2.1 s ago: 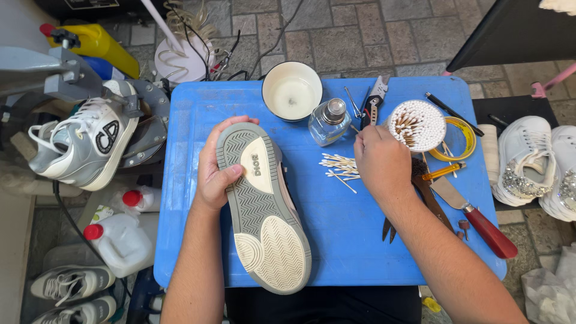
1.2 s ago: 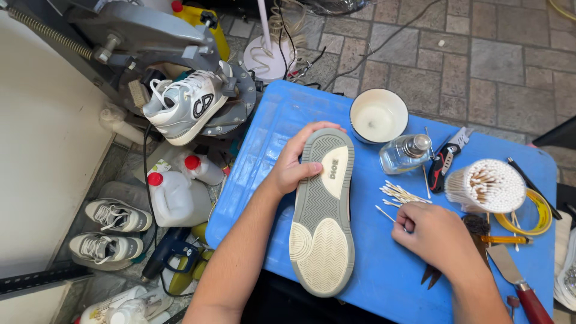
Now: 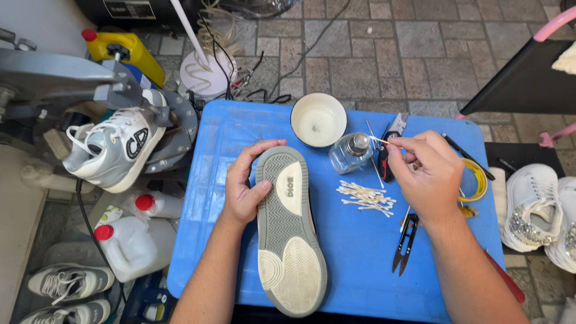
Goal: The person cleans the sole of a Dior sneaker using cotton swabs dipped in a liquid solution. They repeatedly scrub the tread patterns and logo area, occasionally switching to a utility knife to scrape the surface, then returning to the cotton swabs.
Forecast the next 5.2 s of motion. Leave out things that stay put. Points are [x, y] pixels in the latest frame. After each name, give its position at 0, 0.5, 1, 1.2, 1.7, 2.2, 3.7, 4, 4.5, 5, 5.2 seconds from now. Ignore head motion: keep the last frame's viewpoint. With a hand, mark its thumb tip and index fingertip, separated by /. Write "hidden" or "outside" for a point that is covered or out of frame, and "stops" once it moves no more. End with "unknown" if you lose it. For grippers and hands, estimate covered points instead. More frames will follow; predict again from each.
wooden cotton swab: [383, 141] [380, 139] [319, 182] [313, 173] [313, 175] [308, 184] [386, 135] [383, 135] [309, 181] [304, 186] [306, 185]
right hand: [392, 145]/[395, 139] [385, 144]/[387, 137] [323, 190]/[324, 177] [319, 180]/[320, 168] [313, 178]/[315, 168] [304, 185]/[302, 176] [388, 142]/[389, 131] [381, 138]/[384, 132] [311, 184]/[306, 173] [308, 186]/[304, 177] [309, 187]/[304, 178]

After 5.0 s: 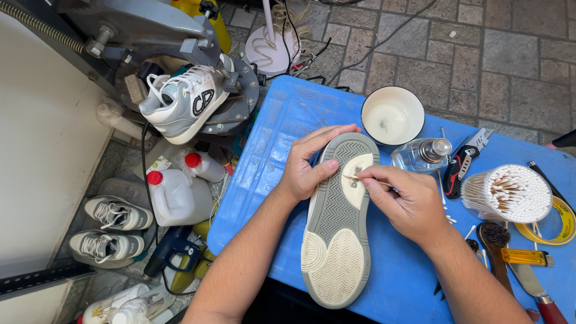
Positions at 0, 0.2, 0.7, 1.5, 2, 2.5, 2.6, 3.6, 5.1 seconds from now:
wooden cotton swab: [364, 180] [366, 179] [367, 179] [371, 179] [374, 178] [377, 175] [375, 182] [457, 154] [381, 187]
right hand: [369, 181]/[365, 171] [369, 182]/[365, 172] [369, 182]/[366, 171] [368, 182]/[367, 172] [368, 178]/[369, 169] [371, 175]/[374, 168] [368, 178]/[370, 172] [451, 155]/[456, 149] [370, 176]/[376, 174]

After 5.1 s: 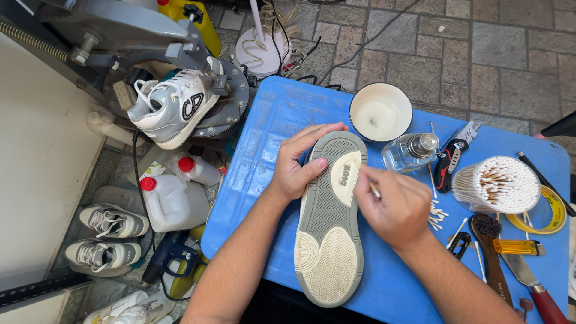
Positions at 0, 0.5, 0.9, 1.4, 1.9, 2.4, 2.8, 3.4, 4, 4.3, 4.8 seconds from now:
wooden cotton swab: [370, 184] [362, 168] [354, 176] [354, 174] [355, 178] [354, 185] [357, 188] [351, 191] [463, 144] [450, 139] [374, 182]
right hand: [359, 173]/[364, 170] [359, 172]/[362, 165] [354, 178]/[355, 169] [357, 177]/[358, 169] [356, 184]/[360, 176] [356, 188]/[359, 183] [354, 192]/[358, 187] [351, 191]/[354, 185] [469, 147]/[477, 141] [456, 146]/[456, 139] [383, 188]/[379, 179]

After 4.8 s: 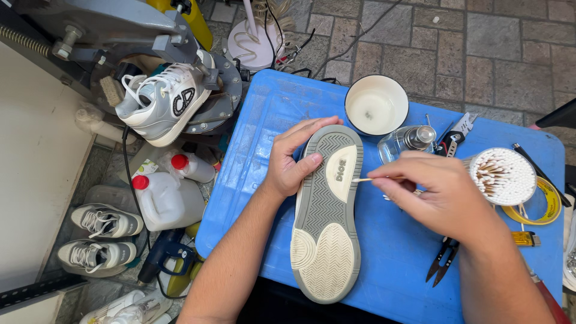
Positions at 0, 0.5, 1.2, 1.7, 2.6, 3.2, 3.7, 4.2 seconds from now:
wooden cotton swab: [373, 179] [374, 166] [376, 171] [375, 166] [375, 162] [357, 183] [354, 177] [351, 189]
right hand: [381, 185]/[377, 176] [379, 171]/[379, 164] [378, 173]/[379, 167] [376, 168]/[377, 162] [380, 167]/[379, 161] [364, 193]/[367, 187] [355, 186]/[357, 179] [354, 197]/[356, 188]

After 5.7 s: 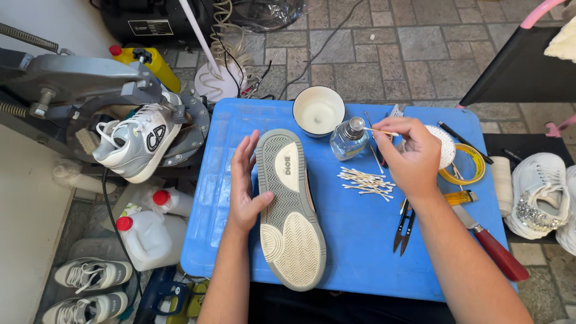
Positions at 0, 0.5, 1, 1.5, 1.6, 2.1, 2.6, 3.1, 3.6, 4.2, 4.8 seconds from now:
wooden cotton swab: [380, 131] [375, 128] [335, 209] [329, 214] [327, 215] [328, 211] [331, 223] [334, 241] [335, 241] [333, 235] [330, 221]
left hand: [273, 194]/[249, 138] [268, 178]/[269, 130] [267, 176]/[269, 130] stops
right hand: [378, 136]/[386, 132] [370, 127]/[379, 128] [345, 213]/[347, 207] [335, 217]/[329, 207] [333, 216]/[327, 207] [335, 216]/[331, 211] [337, 227]/[333, 224] [341, 241]/[339, 239] [341, 241]/[344, 239] [338, 236]/[336, 233] [336, 228]/[335, 225]

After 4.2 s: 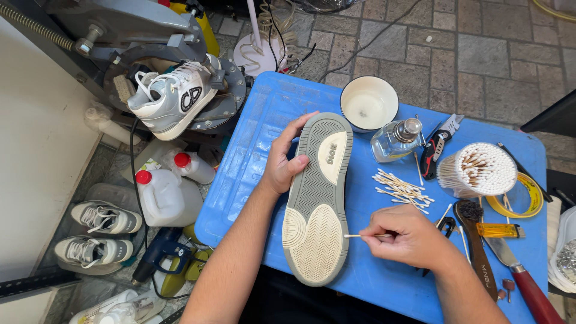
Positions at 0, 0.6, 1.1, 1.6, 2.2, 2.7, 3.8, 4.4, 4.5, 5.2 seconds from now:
grey and cream Dior sneaker: [317, 198] [317, 197] [317, 196] [316, 194] [316, 194] [317, 198] [311, 172] stops
wooden cotton swab: [363, 236] [361, 221] [362, 235] [362, 237] [362, 231] [428, 129] [365, 216] [358, 213] stops
left hand: [306, 158]/[315, 113] [306, 159]/[314, 114] [305, 158]/[314, 113] [304, 158]/[313, 113] [303, 158]/[312, 113] [304, 159]/[313, 115] [297, 132]/[301, 98] stops
right hand: [367, 237]/[367, 234] [367, 228]/[366, 226] [367, 238]/[368, 236] [371, 245]/[377, 243] [369, 233]/[367, 228] [434, 134]/[438, 135] [372, 221]/[368, 215] [363, 222]/[361, 216] [363, 224]/[360, 218] [364, 217]/[360, 212]

